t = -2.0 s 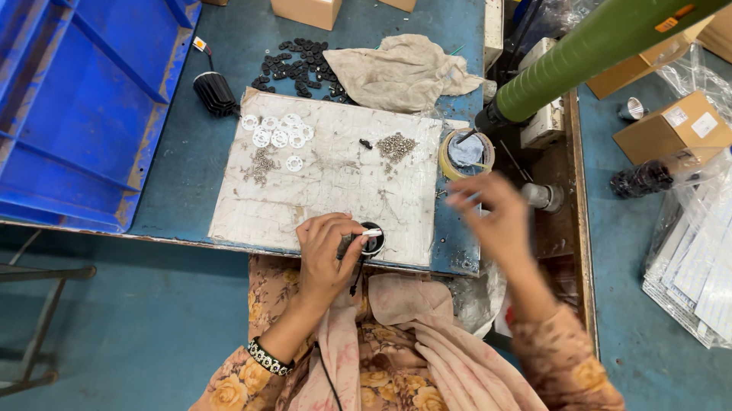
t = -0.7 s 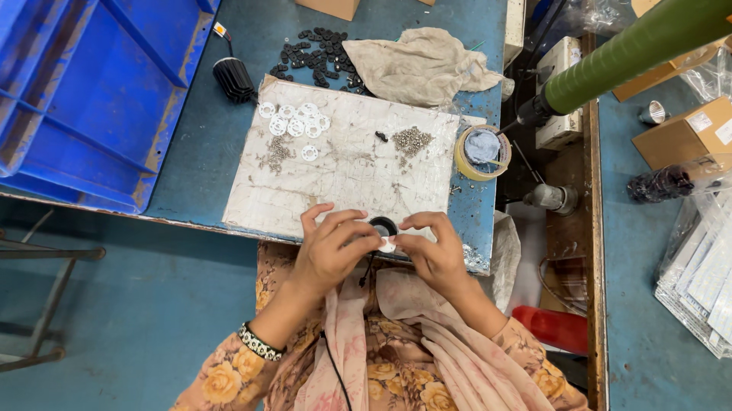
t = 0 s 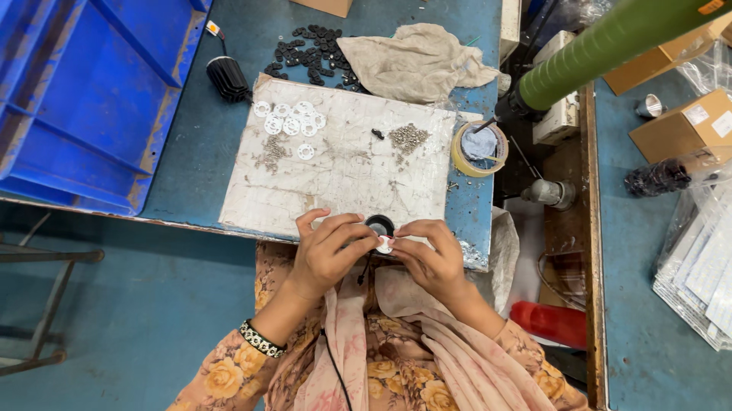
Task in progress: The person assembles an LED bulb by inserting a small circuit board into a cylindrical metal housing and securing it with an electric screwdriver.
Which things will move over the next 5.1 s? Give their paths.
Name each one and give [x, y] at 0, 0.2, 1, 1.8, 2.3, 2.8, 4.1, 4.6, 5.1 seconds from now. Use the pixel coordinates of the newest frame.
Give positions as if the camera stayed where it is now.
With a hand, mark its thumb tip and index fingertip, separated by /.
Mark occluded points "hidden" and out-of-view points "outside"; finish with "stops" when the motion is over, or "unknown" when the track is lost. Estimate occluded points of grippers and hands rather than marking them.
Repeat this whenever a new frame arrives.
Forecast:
thin flat paste applicator strip: [492, 159] [492, 159] [492, 159] [497, 151] [490, 141] [492, 140] [506, 135] [511, 141] [509, 134]
left hand: [370, 243]/[373, 243] [370, 242]/[372, 241] [370, 242]/[375, 246] [368, 241]/[376, 241] [367, 240]/[377, 241] [367, 236]/[376, 240] [353, 238]/[363, 236] [370, 237]/[379, 239] [370, 236]/[378, 239]
right hand: [393, 249]/[397, 243] [391, 243]/[392, 240] [392, 249]/[400, 239] [505, 155]/[506, 146] [496, 140]/[498, 138] [501, 139]/[501, 140] [517, 135]/[515, 128] [530, 143]/[526, 136] [526, 141]/[523, 134]

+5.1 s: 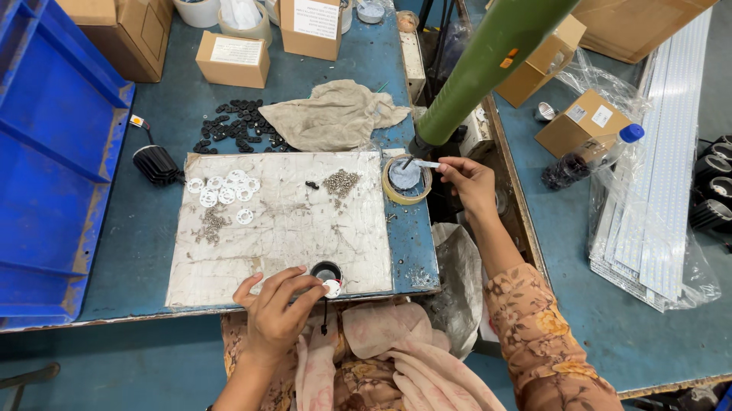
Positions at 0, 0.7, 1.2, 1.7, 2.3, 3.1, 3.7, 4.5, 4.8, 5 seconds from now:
thin flat paste applicator strip: [427, 164] [417, 172] [421, 161] [433, 176] [369, 257] [357, 274] [352, 278] [351, 284] [348, 288] [344, 289]
right hand: [443, 167]/[440, 161] [427, 172]/[426, 167] [432, 165]/[432, 161] [447, 183]/[448, 176] [388, 253]/[384, 242] [378, 268]/[374, 258] [373, 274]/[372, 265] [371, 286]/[369, 279] [368, 290]/[367, 286] [364, 290]/[363, 288]

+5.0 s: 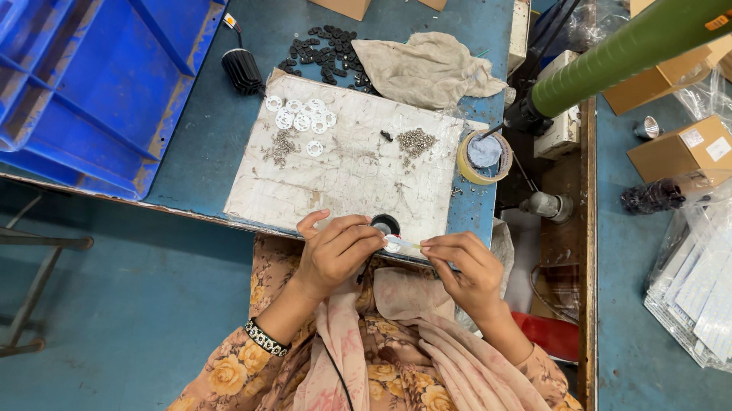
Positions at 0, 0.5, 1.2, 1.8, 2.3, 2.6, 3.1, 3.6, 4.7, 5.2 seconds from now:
small round white LED circuit board: [391, 243] [393, 244] [393, 244] [392, 243] [391, 242] [394, 242] [393, 241] [393, 240] [388, 237] [389, 228]
thin flat paste applicator strip: [408, 244] [412, 247] [415, 247] [410, 249] [416, 245] [453, 217] [505, 161] [488, 166] stops
left hand: [376, 239]/[379, 242] [377, 240]/[380, 244] [378, 241]/[380, 244] [379, 240]/[379, 244] [377, 239]/[379, 243] [378, 239]/[381, 243] [377, 238]/[381, 241] [376, 238]/[380, 241] [378, 237]/[376, 235] [379, 231]/[375, 226]
right hand: [427, 252]/[429, 249] [435, 253]/[436, 253] [436, 251]/[438, 249] [433, 254]/[436, 253] [441, 251]/[446, 246] [469, 227]/[470, 222] [519, 165]/[522, 161] [492, 169]/[496, 161] [398, 239]/[402, 235] [397, 231]/[401, 226]

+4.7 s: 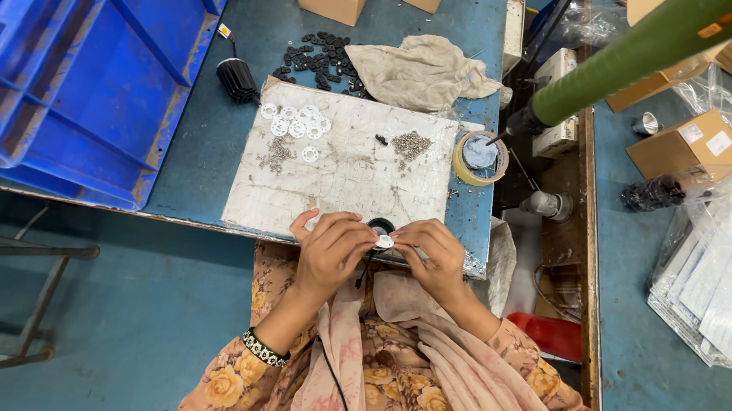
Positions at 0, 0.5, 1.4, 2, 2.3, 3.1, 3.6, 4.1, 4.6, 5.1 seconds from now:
left hand: [374, 241]/[372, 239] [375, 235]/[370, 229] [375, 234]/[379, 225] [376, 232]/[380, 221] [375, 234]/[380, 223] [375, 237]/[378, 224] [373, 243]/[377, 233] [368, 242]/[371, 236] [368, 239]/[374, 234] [375, 235]/[381, 228]
right hand: [395, 243]/[398, 238] [393, 235]/[398, 230] [394, 235]/[396, 228] [396, 243]/[393, 226] [390, 252]/[392, 226] [376, 260]/[392, 225] stops

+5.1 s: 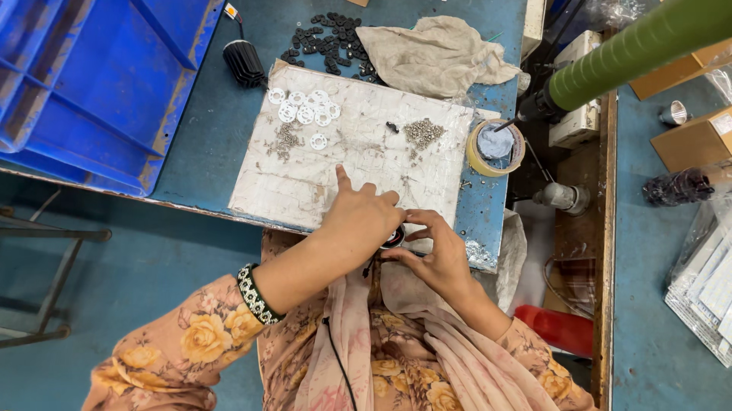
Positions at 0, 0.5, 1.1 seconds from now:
left hand: [384, 224]/[390, 217] [383, 217]/[386, 216] [378, 238]/[380, 235]
right hand: [386, 253]/[408, 215] [378, 280]/[378, 265] [374, 260]/[372, 266]

